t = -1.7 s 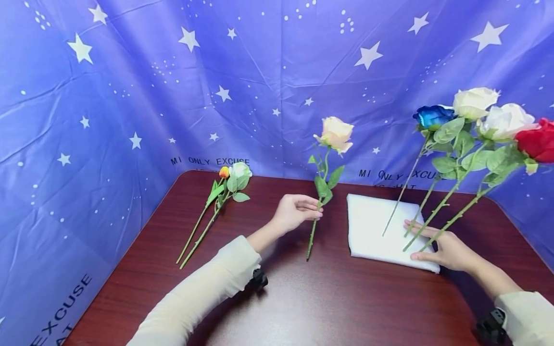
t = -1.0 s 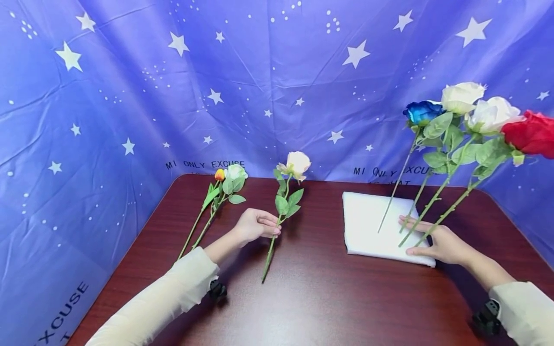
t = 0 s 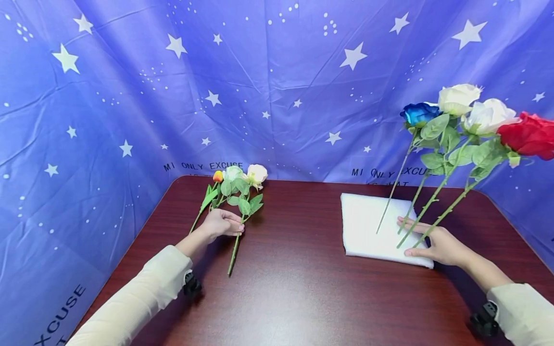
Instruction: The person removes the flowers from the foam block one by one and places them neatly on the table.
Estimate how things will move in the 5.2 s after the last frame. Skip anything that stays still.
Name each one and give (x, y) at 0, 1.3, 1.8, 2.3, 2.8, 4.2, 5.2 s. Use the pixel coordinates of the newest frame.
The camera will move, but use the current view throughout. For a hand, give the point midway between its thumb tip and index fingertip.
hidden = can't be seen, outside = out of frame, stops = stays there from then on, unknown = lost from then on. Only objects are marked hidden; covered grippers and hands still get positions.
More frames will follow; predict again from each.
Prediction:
pale peach rose: (245, 214) (236, 212) stops
left hand: (246, 226) (236, 222) (232, 222) (232, 219) (250, 206) (374, 192) (402, 201)

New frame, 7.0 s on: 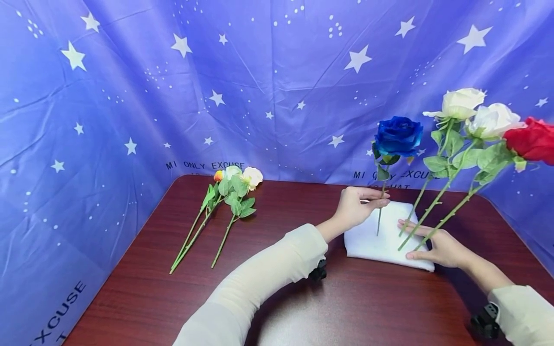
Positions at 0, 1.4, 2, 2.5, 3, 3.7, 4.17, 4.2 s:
blue rose: (386, 175) (390, 177) (389, 175) (383, 174) (382, 175) (383, 173) (377, 169) (377, 169)

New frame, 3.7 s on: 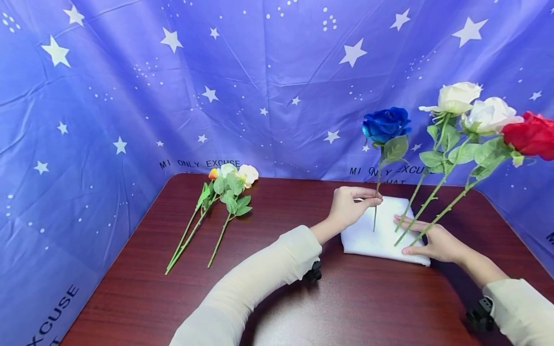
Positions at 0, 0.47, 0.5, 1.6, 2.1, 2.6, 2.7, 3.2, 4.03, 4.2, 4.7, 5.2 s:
blue rose: (380, 169) (373, 165) (374, 165) (315, 178) (292, 188) (268, 207) (266, 210) (255, 216) (250, 213) stops
left hand: (387, 198) (387, 192) (388, 192) (325, 197) (298, 205) (274, 219) (271, 221) (263, 222) (255, 219) (252, 218) (248, 215) (278, 202)

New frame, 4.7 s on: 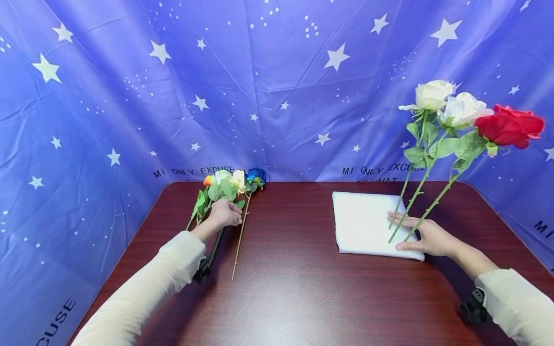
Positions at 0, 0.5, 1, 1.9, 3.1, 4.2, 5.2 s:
white rose: (428, 172) (428, 172) (428, 172) (428, 172) (411, 170) (370, 173) (362, 175)
left hand: (244, 220) (272, 205) (320, 197) (415, 206) (415, 203) (387, 195) (378, 194)

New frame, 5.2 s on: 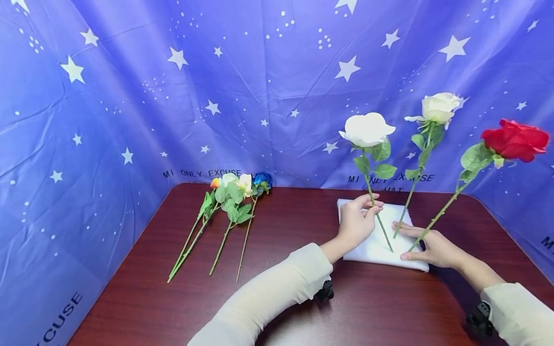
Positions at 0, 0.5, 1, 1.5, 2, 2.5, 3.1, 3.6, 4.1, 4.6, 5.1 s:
white rose: (368, 183) (367, 183) (356, 173) (337, 174) (314, 185) (292, 198) (278, 215) (271, 227) (267, 226) stops
left hand: (384, 201) (386, 197) (369, 189) (343, 192) (319, 197) (296, 208) (281, 221) (276, 229) (269, 229) (269, 222) (297, 207)

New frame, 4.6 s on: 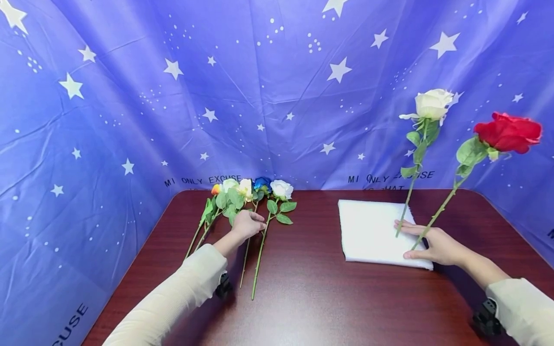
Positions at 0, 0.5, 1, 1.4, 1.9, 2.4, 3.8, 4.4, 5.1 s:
cream rose with drooping petal: (417, 162) (417, 162) (417, 162) (417, 162) (417, 162) (409, 165) (398, 174) (398, 171) (366, 183)
left hand: (269, 225) (296, 209) (349, 207) (379, 197) (414, 200) (417, 201) (406, 195) (406, 191) (376, 195)

